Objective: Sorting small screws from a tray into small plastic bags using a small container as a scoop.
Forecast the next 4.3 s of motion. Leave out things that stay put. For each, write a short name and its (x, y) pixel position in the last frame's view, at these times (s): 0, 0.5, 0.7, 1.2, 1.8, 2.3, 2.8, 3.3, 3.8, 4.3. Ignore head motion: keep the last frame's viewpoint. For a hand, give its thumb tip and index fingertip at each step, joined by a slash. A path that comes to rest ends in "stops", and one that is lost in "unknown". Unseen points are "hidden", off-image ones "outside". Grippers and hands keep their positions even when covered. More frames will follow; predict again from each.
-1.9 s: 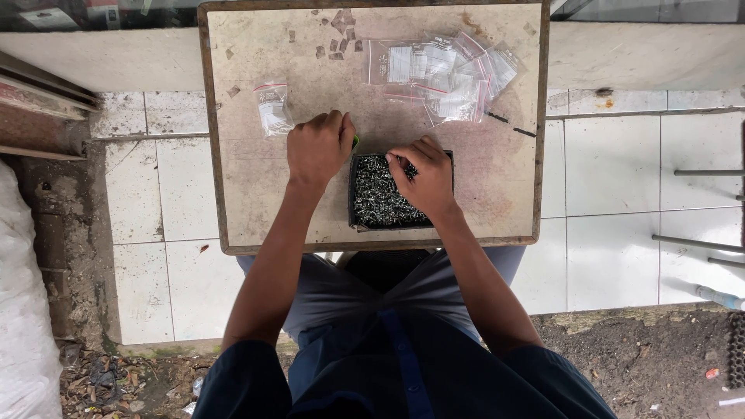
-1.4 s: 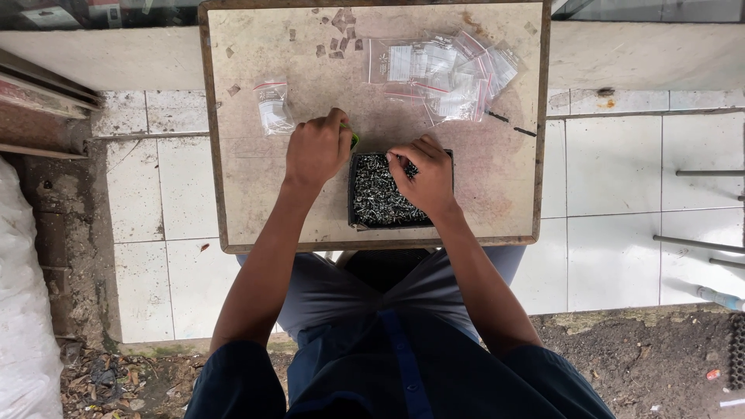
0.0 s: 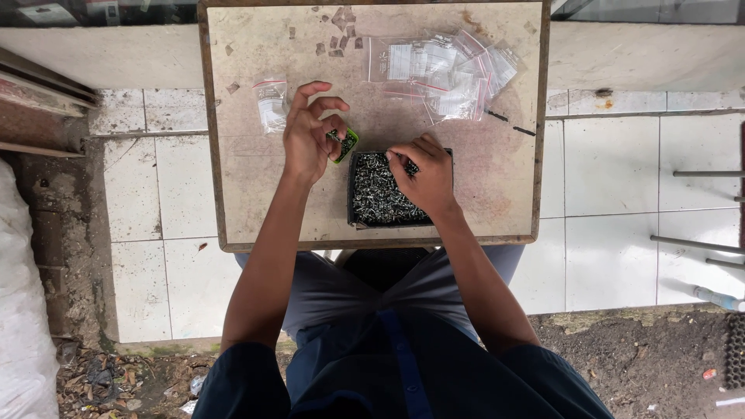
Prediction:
left hand: (320, 121)/(326, 89) (309, 114)/(311, 87) (318, 118)/(327, 90) (331, 128)/(331, 115) (333, 145)/(335, 137) (334, 163)/(325, 136) (332, 160)/(317, 135) (320, 192)/(340, 170) (371, 164)/(386, 145) (324, 168)/(329, 190)
right hand: (389, 149)/(387, 153) (388, 151)/(389, 154) (389, 149)/(386, 151) (387, 150)/(386, 152) (388, 150)/(385, 153) (376, 205)/(366, 188) (371, 210)/(359, 187) (379, 184)/(377, 169) (384, 194)/(377, 179) (397, 188)/(389, 181)

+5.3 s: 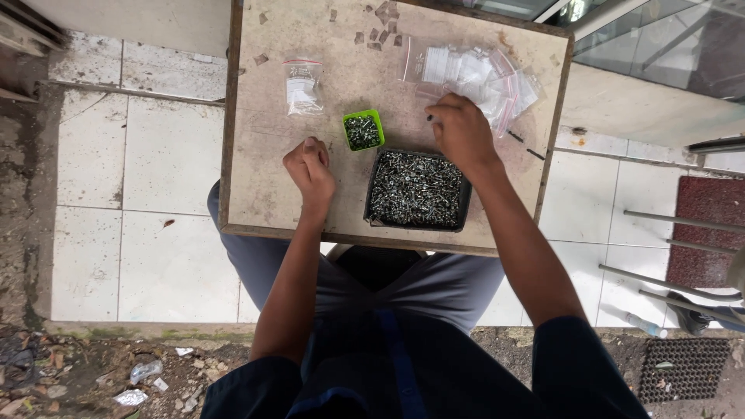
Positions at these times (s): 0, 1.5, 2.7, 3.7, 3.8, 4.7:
left hand: (304, 137)/(327, 170) (298, 133)/(314, 162) (362, 106)/(375, 126) (355, 111)/(375, 94) (355, 111)/(374, 94) (371, 103)/(362, 92)
right hand: (436, 128)/(428, 115) (418, 212)/(408, 192) (411, 196)/(409, 187) stops

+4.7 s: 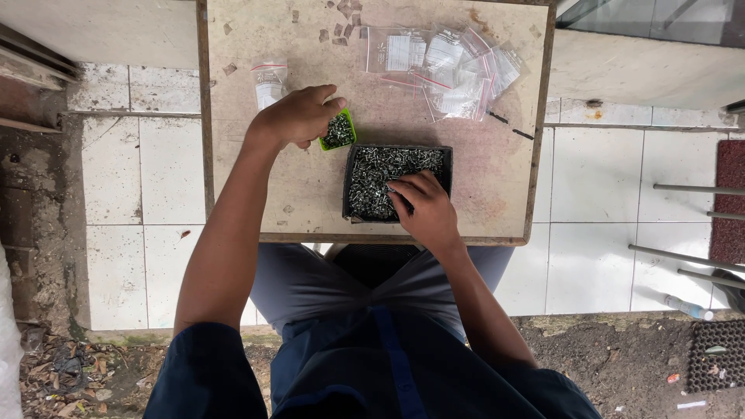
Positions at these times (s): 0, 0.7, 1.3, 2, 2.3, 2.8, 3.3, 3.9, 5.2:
left hand: (338, 102)/(332, 91) (324, 116)/(339, 100) (330, 122)/(340, 100) (325, 123)/(340, 97) (326, 120)/(346, 102) (326, 125)/(335, 92) (328, 119)/(334, 74) (326, 111)/(343, 72) (342, 109)/(352, 77)

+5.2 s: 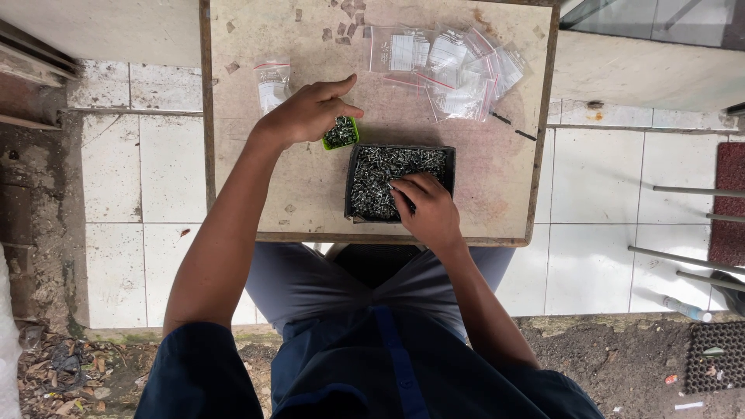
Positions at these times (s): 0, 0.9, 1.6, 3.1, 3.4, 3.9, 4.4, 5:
left hand: (345, 109)/(355, 77) (331, 116)/(358, 101) (333, 123)/(360, 96) (334, 120)/(347, 92) (341, 121)/(351, 95) (332, 115)/(345, 92) (342, 128)/(342, 84) (345, 123)/(351, 89)

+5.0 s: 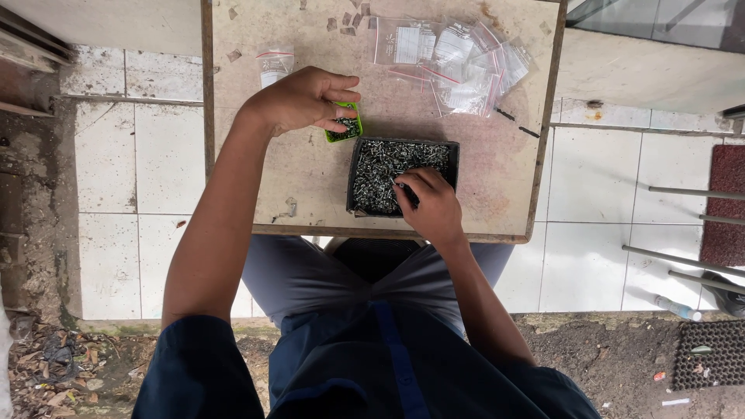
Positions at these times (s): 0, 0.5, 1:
left hand: (349, 116)/(355, 82) (336, 131)/(350, 81) (345, 111)/(350, 78)

